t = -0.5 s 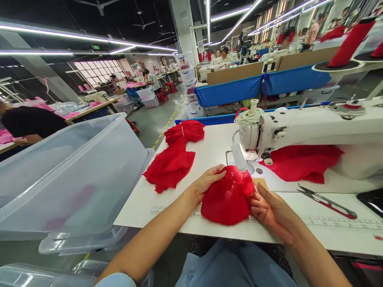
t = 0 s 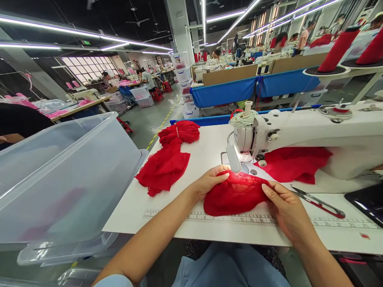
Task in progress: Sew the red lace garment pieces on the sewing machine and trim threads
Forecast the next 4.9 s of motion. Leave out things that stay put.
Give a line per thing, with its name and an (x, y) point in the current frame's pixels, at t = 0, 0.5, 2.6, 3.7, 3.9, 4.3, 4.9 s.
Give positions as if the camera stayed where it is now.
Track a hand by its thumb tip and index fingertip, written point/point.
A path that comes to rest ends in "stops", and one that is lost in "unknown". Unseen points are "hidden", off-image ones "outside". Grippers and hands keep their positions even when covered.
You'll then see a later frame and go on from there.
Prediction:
red lace garment piece: (235, 194) (231, 195) (247, 210) (254, 239) (252, 243) (228, 209) (239, 217)
left hand: (233, 175)/(233, 175) (225, 170)/(230, 174) unknown
right hand: (262, 186)/(259, 183) (253, 184)/(253, 185) (252, 166)/(255, 181) (240, 184)/(245, 200) (240, 182)/(242, 194) (254, 214)/(240, 226) (254, 211)/(239, 208)

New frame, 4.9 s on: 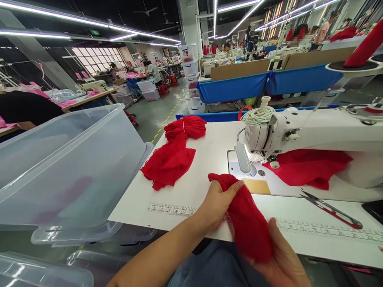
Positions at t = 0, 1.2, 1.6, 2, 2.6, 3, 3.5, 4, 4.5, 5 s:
red lace garment piece: (246, 218) (236, 204) (230, 202) (241, 194) (238, 193) (236, 181) (234, 181) (231, 182) (230, 173) (231, 172)
left hand: (246, 178)/(240, 188) (233, 167)/(227, 179) (222, 158)/(218, 169) (233, 176)/(241, 185) (244, 181)/(242, 181) (236, 168)/(232, 168) (229, 162)/(227, 163) (223, 160)/(221, 160) (220, 158)/(223, 160) (225, 157)/(226, 160)
right hand: (264, 214)/(247, 209) (237, 201)/(235, 198) (232, 212)/(230, 212) (244, 194)/(243, 194) (242, 190)/(239, 190) (265, 180)/(253, 184) (235, 188)/(230, 194) (233, 198)/(246, 217) (247, 178)/(248, 194) (250, 176)/(252, 192)

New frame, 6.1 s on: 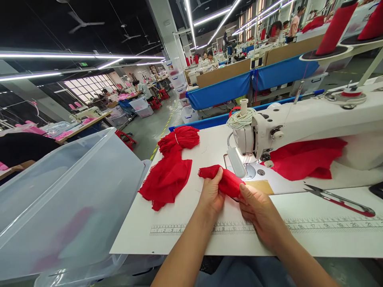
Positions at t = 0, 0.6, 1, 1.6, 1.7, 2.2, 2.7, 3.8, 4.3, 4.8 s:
red lace garment piece: (226, 181) (229, 185) (230, 185) (231, 185) (231, 185) (235, 186) (242, 204) (246, 209) (235, 193) (230, 205)
left hand: (224, 165)/(221, 170) (227, 166)/(222, 172) (229, 168)/(225, 174) (229, 169)/(225, 174) (229, 169)/(225, 174) (231, 169)/(228, 172) (227, 168)/(231, 174) (233, 167)/(236, 171) (232, 168)/(228, 168) (219, 169)/(221, 170)
right hand: (242, 182)/(246, 200) (246, 191)/(253, 210) (247, 189)/(251, 205) (249, 187)/(247, 196) (246, 189)/(247, 195) (247, 191)/(252, 201) (263, 212)/(262, 223) (244, 210)/(243, 214) unknown

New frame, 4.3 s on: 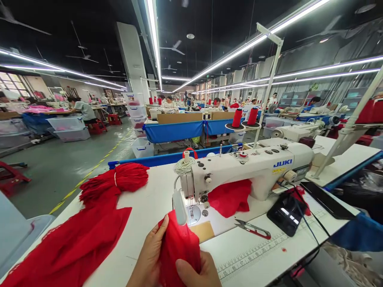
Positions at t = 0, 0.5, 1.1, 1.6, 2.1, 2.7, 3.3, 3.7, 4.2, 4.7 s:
red lace garment piece: (178, 249) (170, 270) (185, 257) (181, 254) (173, 262) (180, 254) (182, 247) (175, 250) (173, 241) outside
left hand: (177, 216)/(174, 217) (165, 219)/(166, 220) (186, 229)/(188, 226) (180, 223)/(179, 231) (165, 217)/(160, 229) (180, 229)/(183, 233) (181, 228)/(184, 230) (173, 219)/(168, 237) (169, 216)/(171, 227) unknown

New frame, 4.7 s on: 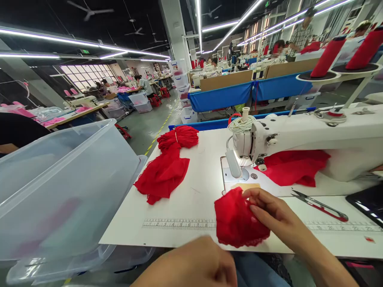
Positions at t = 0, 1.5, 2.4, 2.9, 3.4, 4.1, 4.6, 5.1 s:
red-handled thread snips: (320, 206) (320, 206) (320, 206) (316, 205) (260, 200) (253, 193) (261, 193) (263, 196)
right hand: (249, 209)/(245, 202) (244, 187)/(240, 186) (269, 190)/(270, 189) (312, 208)/(316, 207) (258, 201)/(251, 192) (253, 195)/(250, 188) (250, 189)/(247, 184) unknown

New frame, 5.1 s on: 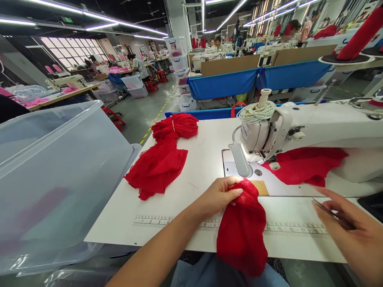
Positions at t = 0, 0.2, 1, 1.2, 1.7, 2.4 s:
red-handled thread snips: (276, 200) (277, 201) (287, 197) (293, 198) (293, 196) (281, 201)
left hand: (252, 192)/(254, 193) (255, 199)/(260, 197) (242, 191)/(241, 189) (244, 189)/(244, 193) (246, 187)/(245, 192) (247, 191)/(241, 194)

